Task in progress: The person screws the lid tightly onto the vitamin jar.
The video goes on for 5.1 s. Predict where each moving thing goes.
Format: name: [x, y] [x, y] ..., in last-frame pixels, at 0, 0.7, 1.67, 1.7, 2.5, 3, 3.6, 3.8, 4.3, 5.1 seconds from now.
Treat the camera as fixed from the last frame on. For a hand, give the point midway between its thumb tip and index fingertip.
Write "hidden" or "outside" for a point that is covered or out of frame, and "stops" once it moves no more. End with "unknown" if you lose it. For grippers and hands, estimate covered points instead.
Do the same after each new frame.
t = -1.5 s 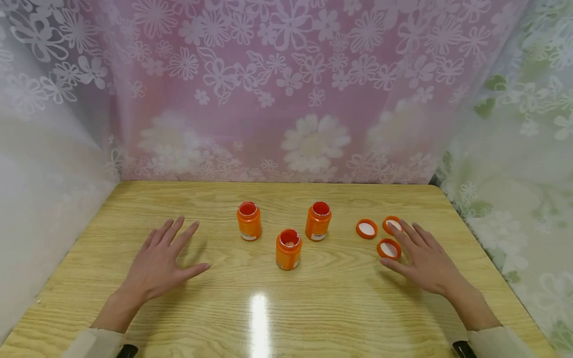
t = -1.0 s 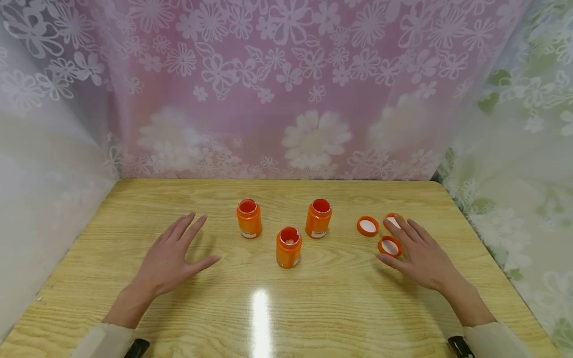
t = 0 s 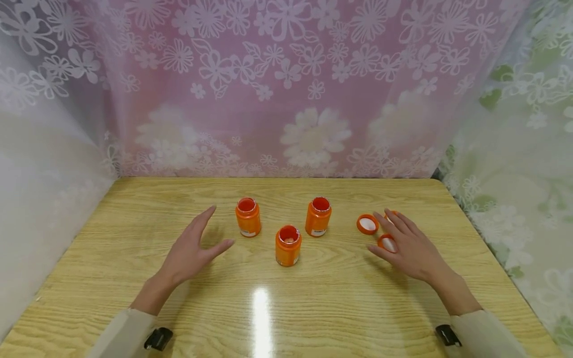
left hand: [230, 223] [238, 214] [245, 214] [245, 214] [253, 213] [255, 214] [259, 213] stops
right hand: [378, 231] [373, 225] [366, 219] [366, 219] [361, 221] [363, 222] [363, 222] [363, 222] [363, 220] [367, 216]

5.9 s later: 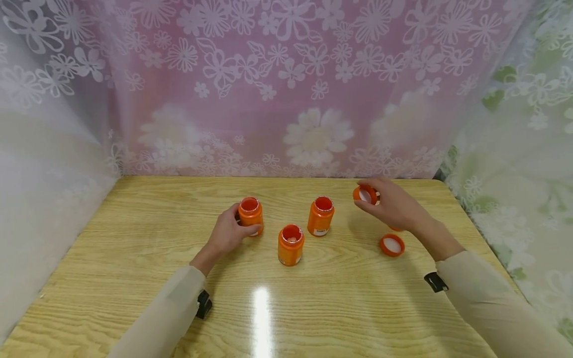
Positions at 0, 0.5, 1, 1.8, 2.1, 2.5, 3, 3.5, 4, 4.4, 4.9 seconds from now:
orange jar lid with white liner: [364, 196] [339, 188] [309, 186] [281, 186] [273, 189] [270, 191] [265, 189] [262, 188] [261, 187] [257, 189] [247, 195]
right hand: [362, 194] [337, 189] [307, 187] [279, 188] [272, 189] [266, 190] [262, 190] [259, 190] [262, 189] [258, 190] [254, 198]

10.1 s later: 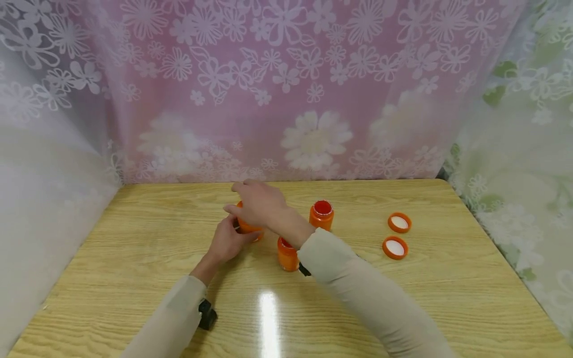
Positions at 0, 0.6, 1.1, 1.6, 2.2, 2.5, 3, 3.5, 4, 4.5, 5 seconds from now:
right hand: [236, 200] [246, 214] [244, 211] [245, 213] [245, 207] [242, 211] [245, 211] [241, 205] [251, 216] [243, 207] [247, 216]

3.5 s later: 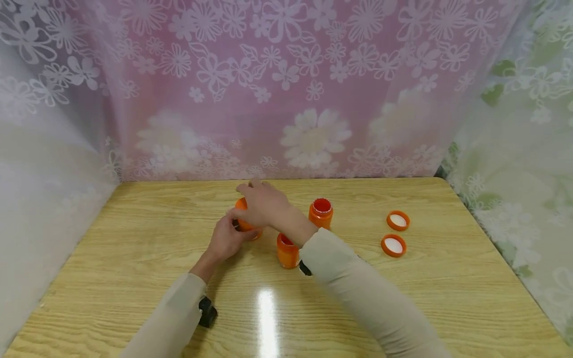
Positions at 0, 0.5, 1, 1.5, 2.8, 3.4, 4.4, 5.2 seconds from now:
right hand: [240, 202] [250, 214] [243, 205] [247, 214] stops

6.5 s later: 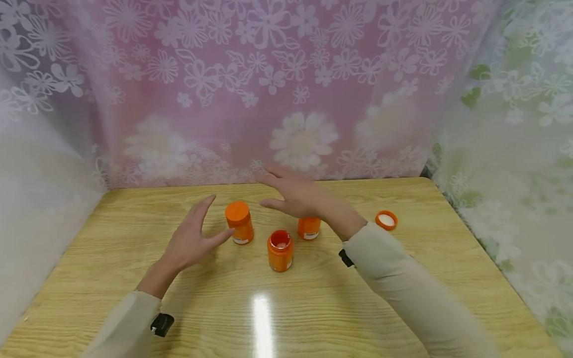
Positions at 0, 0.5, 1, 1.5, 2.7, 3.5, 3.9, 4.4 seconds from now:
left hand: [232, 212] [237, 223] [247, 241] [259, 258] [283, 246] [291, 246] stops
right hand: [264, 191] [324, 188] [366, 216] [375, 233] [373, 242] [374, 241] [374, 242] [376, 246]

